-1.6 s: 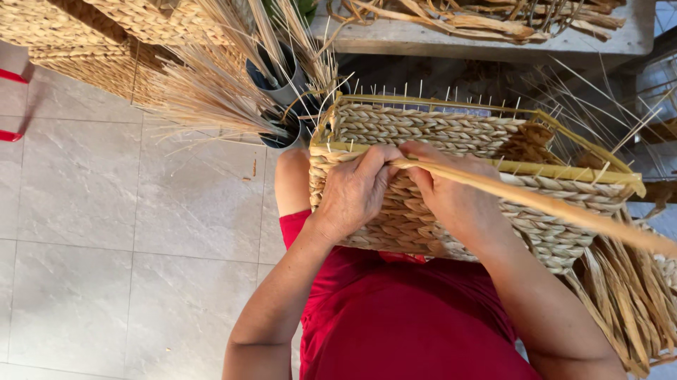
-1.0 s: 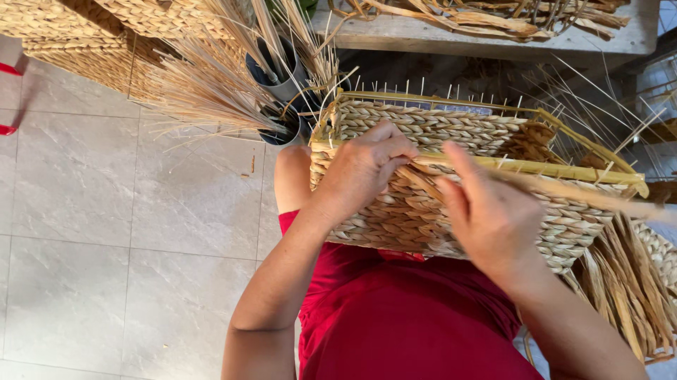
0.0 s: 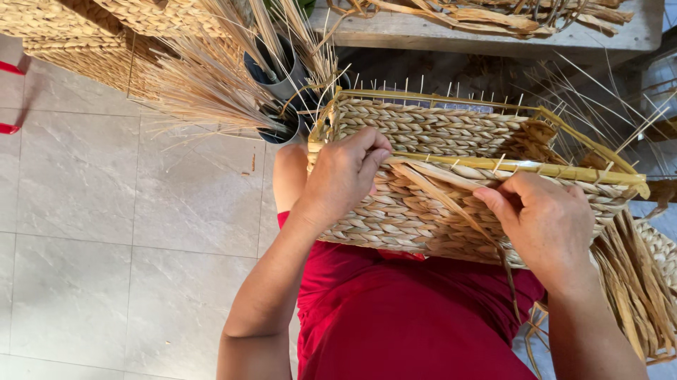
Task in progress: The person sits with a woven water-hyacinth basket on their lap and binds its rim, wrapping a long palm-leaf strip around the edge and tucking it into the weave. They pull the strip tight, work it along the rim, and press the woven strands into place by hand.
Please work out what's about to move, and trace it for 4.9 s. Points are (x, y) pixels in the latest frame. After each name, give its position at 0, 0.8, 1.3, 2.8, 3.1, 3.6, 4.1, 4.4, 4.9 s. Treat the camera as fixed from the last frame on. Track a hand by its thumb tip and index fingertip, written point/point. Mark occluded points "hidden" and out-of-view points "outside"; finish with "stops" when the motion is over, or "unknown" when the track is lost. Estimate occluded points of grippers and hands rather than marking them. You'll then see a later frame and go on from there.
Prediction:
long pale palm-leaf strip: (465, 184) (462, 185) hidden (470, 233) (460, 234) (576, 171) (541, 167) (504, 169) (494, 175)
dark-tipped palm-leaf strip: (481, 230) (455, 208) (564, 159) (484, 189) (488, 188) (533, 270) (528, 241) (525, 225) (516, 221)
left hand: (386, 153)/(383, 150) (395, 165)/(404, 154) (412, 164)/(408, 154) (428, 176)/(424, 150) (433, 160)/(435, 152) (438, 168)/(431, 160) (446, 165)/(445, 157) (444, 170)/(453, 159) (453, 167)/(459, 160)
right hand: (477, 196)/(505, 200) (467, 225)/(473, 214) (451, 191)/(445, 171) (484, 200)/(507, 196) (466, 236)/(446, 220) (482, 184)/(475, 160) (469, 180)/(471, 166) (508, 179)/(521, 160) (497, 184)/(519, 177)

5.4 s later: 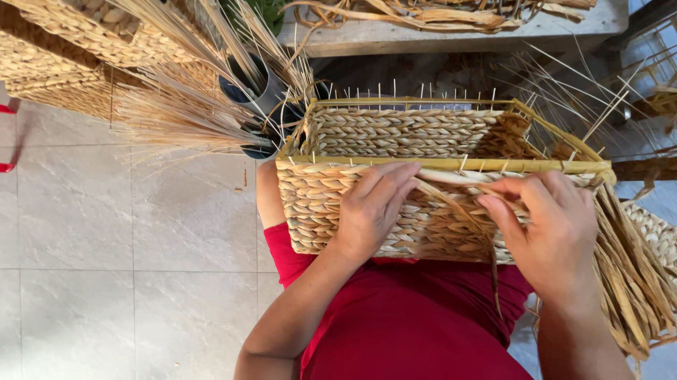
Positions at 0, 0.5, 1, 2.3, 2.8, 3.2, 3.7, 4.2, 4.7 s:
long pale palm-leaf strip: (471, 182) (491, 187) (508, 185) hidden (503, 186) (500, 182) (506, 181) (504, 185) (530, 191)
dark-tipped palm-leaf strip: (484, 232) (528, 197) (606, 171) (480, 273) (491, 255) (463, 232) (444, 190) (449, 136) hidden
left hand: (411, 182)/(413, 165) (415, 190)/(417, 169) (421, 187)/(424, 178) (412, 201)/(416, 193) (415, 196)/(420, 187) (415, 193)/(418, 184) (412, 192)/(413, 185) (415, 189)/(416, 174) (420, 176)/(421, 150)
right hand: (480, 199)/(496, 189) (552, 218)/(548, 197) (637, 104)/(652, 89) (458, 195)/(453, 179) (468, 127)/(430, 120) (430, 170)/(415, 170) (442, 129)/(408, 121) (444, 144)/(424, 139) (465, 162)/(463, 160)

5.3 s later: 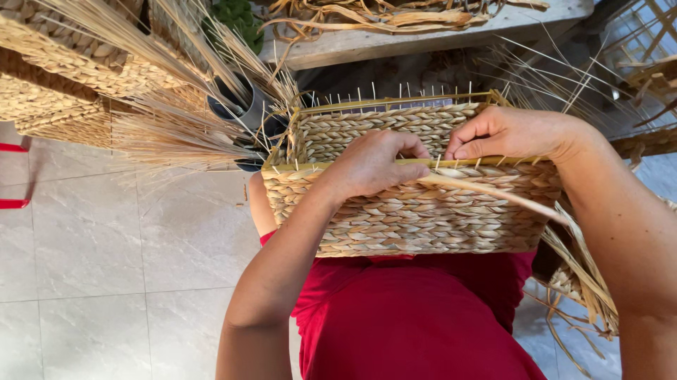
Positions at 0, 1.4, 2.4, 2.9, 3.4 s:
woven water-hyacinth basket: (415, 177) (411, 180) (406, 177) (402, 180) (394, 179)
long pale palm-leaf strip: (502, 195) (474, 205) (480, 198) (494, 221) hidden
left hand: (425, 173)/(424, 161) (416, 171)/(435, 159) (337, 175)/(337, 157) (338, 181)/(333, 177) (236, 141)/(237, 130)
right hand: (456, 159)/(447, 164) (440, 150)/(443, 140) (524, 222)/(520, 192) (355, 165)/(358, 156) (359, 151)/(355, 141)

